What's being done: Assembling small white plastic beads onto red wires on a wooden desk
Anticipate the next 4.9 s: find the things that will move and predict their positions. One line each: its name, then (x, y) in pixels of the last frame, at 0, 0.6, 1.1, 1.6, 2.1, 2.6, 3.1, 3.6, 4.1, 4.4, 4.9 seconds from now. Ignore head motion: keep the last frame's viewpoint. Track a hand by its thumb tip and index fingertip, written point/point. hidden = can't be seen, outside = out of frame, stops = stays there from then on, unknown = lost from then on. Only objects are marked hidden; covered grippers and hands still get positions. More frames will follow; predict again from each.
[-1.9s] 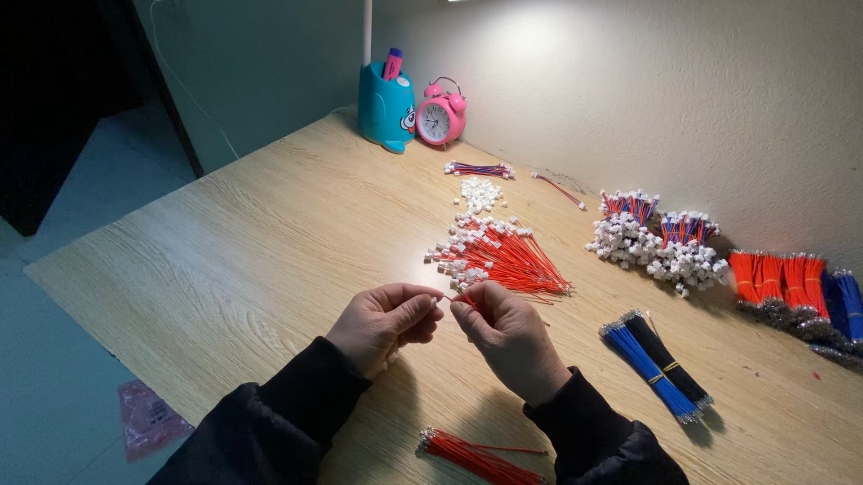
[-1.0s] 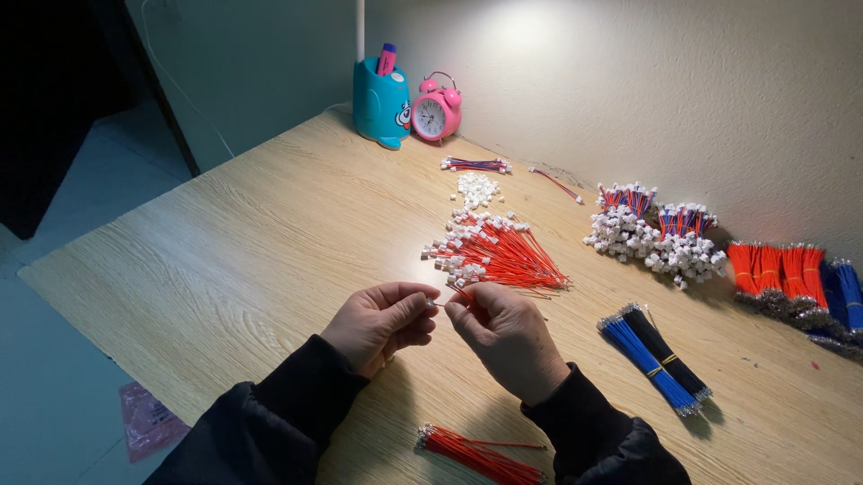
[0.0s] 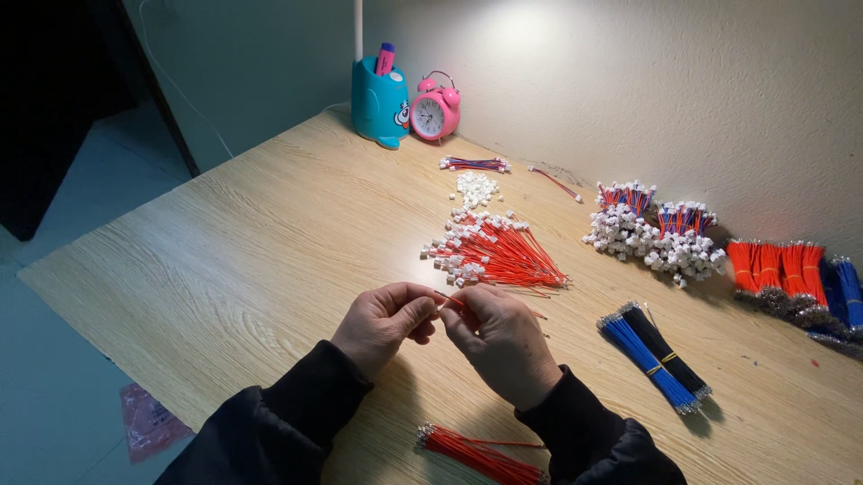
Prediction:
small bunch of red wires: (457, 304) (488, 280) (469, 288) (455, 301) (464, 295) stops
white plastic bead: hidden hidden hidden (441, 307) (427, 297) (432, 301) stops
left hand: (433, 301)/(441, 304) (408, 289)/(410, 279) (417, 313)/(410, 308) (440, 308)/(443, 311) (419, 289)/(431, 291) (424, 295)/(429, 292) (425, 300)/(425, 287) (429, 301)/(428, 288) stops
right hand: (444, 311)/(455, 321) (481, 283)/(474, 283) (460, 298)/(459, 304) (444, 314)/(454, 327) (448, 306)/(454, 320) (448, 306)/(456, 318) (445, 308)/(456, 322) (450, 307)/(456, 313) stops

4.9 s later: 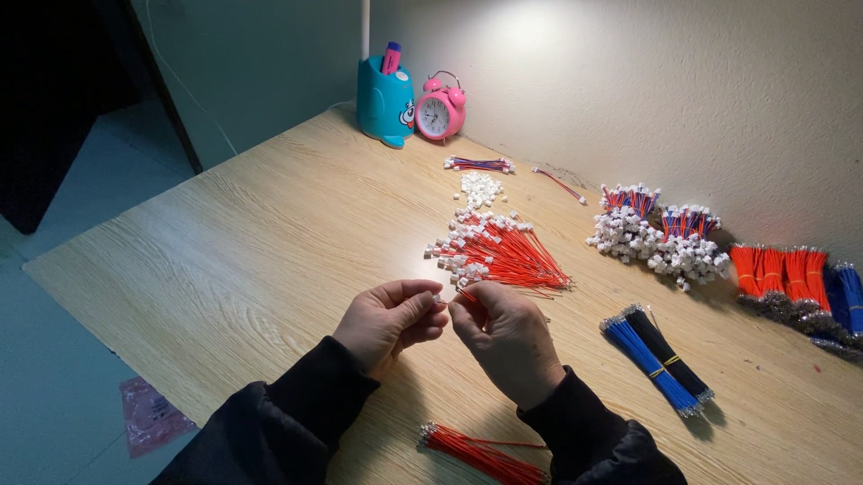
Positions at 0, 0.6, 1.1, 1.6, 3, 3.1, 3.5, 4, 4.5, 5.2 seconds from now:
small bunch of red wires: (467, 296) (462, 303) (491, 276) (456, 301) (467, 293) (466, 294) (464, 296) (459, 309) (490, 277) (469, 292)
left hand: (429, 297)/(437, 288) (440, 302)/(444, 294) (413, 327)/(406, 303) (426, 309)/(425, 301) (425, 300)/(438, 289) (427, 303)/(438, 289) (430, 307)/(442, 296) (438, 306)/(449, 301) (398, 308)/(392, 293) (405, 317)/(410, 307)
right hand: (456, 308)/(462, 318) (450, 309)/(456, 319) (486, 279)/(478, 276) (453, 307)/(455, 312) (451, 304)/(457, 316) (452, 307)/(460, 320) (454, 310)/(465, 326) (448, 313)/(454, 326) (487, 282)/(480, 281) (462, 299)/(464, 302)

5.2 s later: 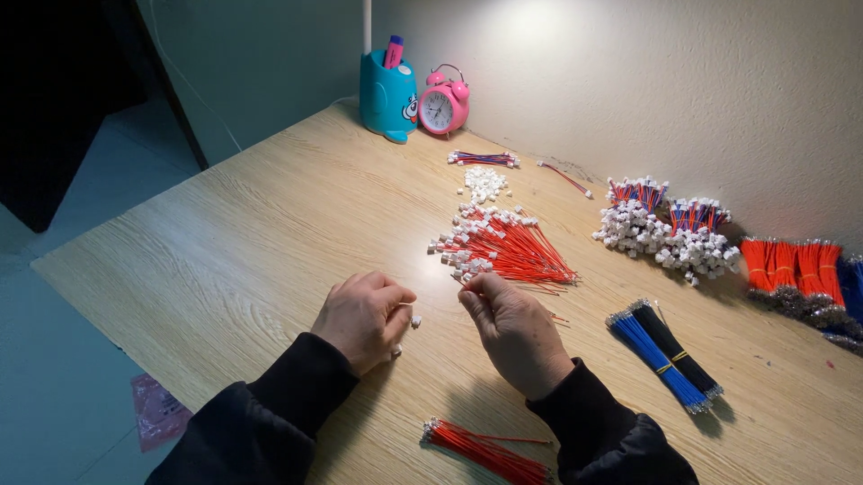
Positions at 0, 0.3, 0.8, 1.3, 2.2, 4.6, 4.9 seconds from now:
bundle of red wires: (485, 451) (485, 451) (485, 451) (485, 451) (485, 451) (485, 381) (470, 409)
small bunch of red wires: (472, 287) (476, 284) (461, 302) (457, 304) (453, 307) hidden hidden
left hand: (408, 312)/(412, 302) (421, 321)/(416, 315) (432, 297)/(441, 288) (435, 301)/(436, 294) (441, 303)/(445, 300) unknown
right hand: (465, 294)/(466, 297) (469, 288)/(471, 289) (452, 306)/(455, 310) (454, 308)/(456, 313) (454, 311)/(458, 315) (492, 396)/(500, 389) (463, 425)/(481, 413)

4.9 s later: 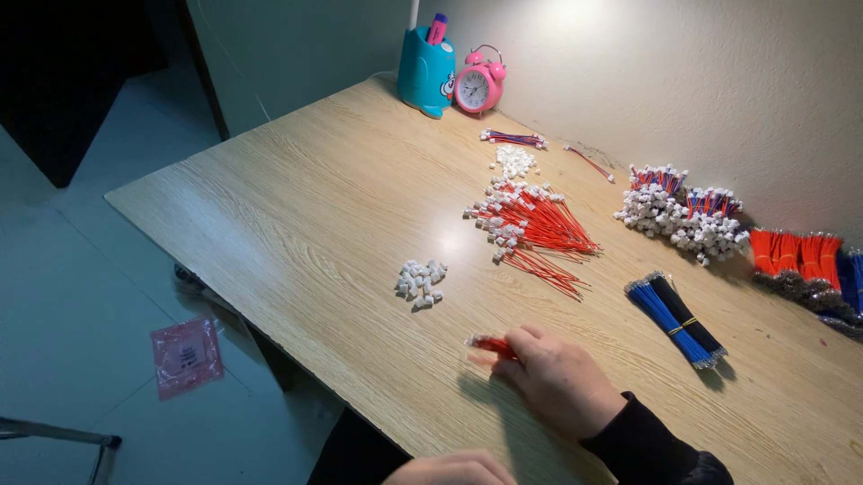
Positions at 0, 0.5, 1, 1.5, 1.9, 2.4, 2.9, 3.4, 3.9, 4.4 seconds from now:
bundle of red wires: (506, 349) (497, 329) (512, 259) (511, 250) stops
left hand: outside (484, 305)/(484, 266) (445, 258)/(441, 243) (465, 261)/(461, 252) (486, 255)/(486, 252) (477, 251)/(481, 248) (470, 241)/(473, 239) (476, 250)/(476, 241) (476, 257)/(477, 243) (483, 257)/(482, 243)
right hand: (496, 367)/(512, 358) (484, 342)/(491, 341) (496, 269)/(496, 270) (497, 261)/(496, 267) (496, 259)/(495, 262) (496, 259)/(492, 252) (494, 263)/(491, 258) (495, 256)/(492, 253) (497, 257)/(495, 257) (498, 258)/(499, 260)

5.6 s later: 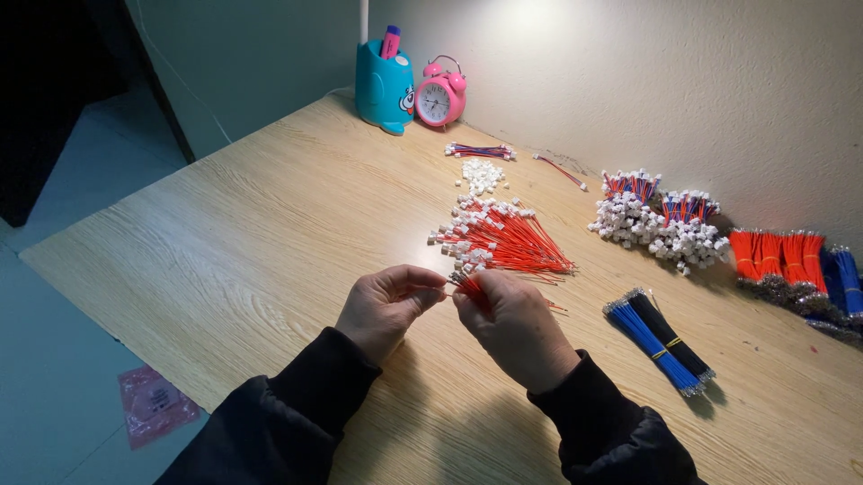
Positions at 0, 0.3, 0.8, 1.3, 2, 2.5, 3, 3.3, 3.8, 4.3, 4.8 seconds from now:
bundle of red wires: (475, 290) (483, 288) (477, 290) (471, 294) (523, 247) (471, 288) stops
white plastic bead: (444, 291) (442, 287) (445, 287) (444, 290) (433, 275) stops
left hand: (444, 293)/(447, 278) (441, 290)/(444, 277) (444, 289)/(443, 273) (447, 294)/(447, 279) (429, 275)/(441, 261) (398, 302)/(399, 297) (410, 310)/(401, 298) (412, 300)/(406, 302) (403, 299)/(403, 301) (402, 311)/(404, 297) (414, 318)/(413, 313)
right hand: (461, 298)/(466, 299) (468, 291)/(472, 295) (462, 298)/(465, 298) (461, 301)/(463, 298) (512, 248)/(505, 246) (462, 293)/(460, 299) (461, 296)/(457, 302) stops

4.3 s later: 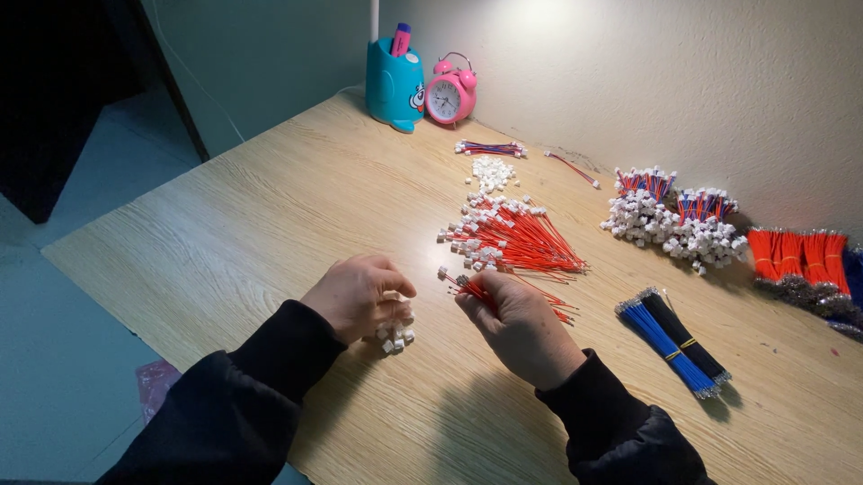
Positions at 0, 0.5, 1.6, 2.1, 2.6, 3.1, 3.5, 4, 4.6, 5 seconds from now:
bundle of red wires: (477, 290) (478, 291) (484, 287) (487, 286) (483, 287) (472, 294) (530, 248) (483, 275) (473, 288) (472, 291)
white plastic bead: hidden hidden (451, 295) (445, 291) (446, 291) (449, 291) (443, 274) (430, 292) stops
single red wire: hidden hidden hidden (458, 293) (459, 293) (473, 290) (483, 288) (450, 294) stops
left hand: (410, 308)/(412, 294) (423, 315)/(421, 310) (449, 295)/(454, 287) (440, 289)/(447, 283) (441, 287)/(449, 282) (445, 287)/(451, 283) (449, 265)/(456, 261) (400, 306)/(406, 286) (409, 301)/(411, 296) (412, 311)/(421, 302)
right hand: (468, 296)/(461, 299) (467, 299)/(462, 300) (469, 296)/(467, 298) (468, 296)/(466, 300) (471, 298)/(467, 298) (462, 302)/(462, 301) (519, 248)/(510, 252) (471, 284)/(473, 286) (462, 296)/(467, 309) (459, 298)/(464, 310)

